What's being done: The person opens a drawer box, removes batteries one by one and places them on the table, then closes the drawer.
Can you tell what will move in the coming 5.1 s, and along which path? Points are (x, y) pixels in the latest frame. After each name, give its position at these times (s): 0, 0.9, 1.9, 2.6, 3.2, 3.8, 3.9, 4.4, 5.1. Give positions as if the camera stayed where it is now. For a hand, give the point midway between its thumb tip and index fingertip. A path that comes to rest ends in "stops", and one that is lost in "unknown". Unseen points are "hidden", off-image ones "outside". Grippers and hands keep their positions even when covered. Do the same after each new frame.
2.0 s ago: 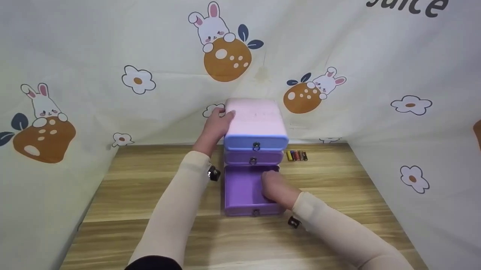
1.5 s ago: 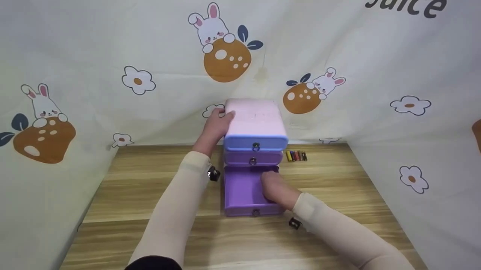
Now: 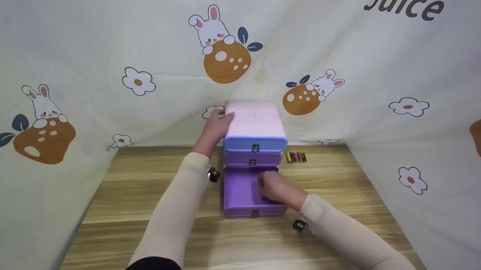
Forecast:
green battery: (262, 183) (267, 181) (277, 176) (286, 175) (295, 172) (304, 167) (305, 165) (310, 160) (314, 154)
right hand: (260, 193) (265, 188) (273, 180) (280, 176) (289, 171) (297, 164) (299, 163) (304, 158) (309, 153)

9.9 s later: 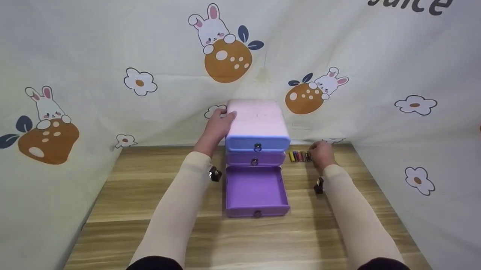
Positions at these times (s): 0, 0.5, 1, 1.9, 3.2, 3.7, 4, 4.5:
right hand: (307, 153) (310, 153) (309, 151) (282, 182) (255, 227) stops

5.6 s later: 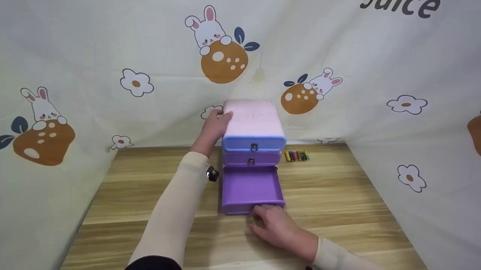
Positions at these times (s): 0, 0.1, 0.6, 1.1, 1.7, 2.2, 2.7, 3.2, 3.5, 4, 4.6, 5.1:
purple plastic drawer: (252, 191) (252, 191) (251, 189) (252, 188) (252, 187) (252, 185) (252, 184) (251, 183) (251, 181) (251, 179) stops
right hand: (249, 224) (249, 224) (249, 221) (249, 218) (249, 215) (248, 213) (248, 210) (248, 206) (249, 203) (248, 200) (248, 195) (246, 192)

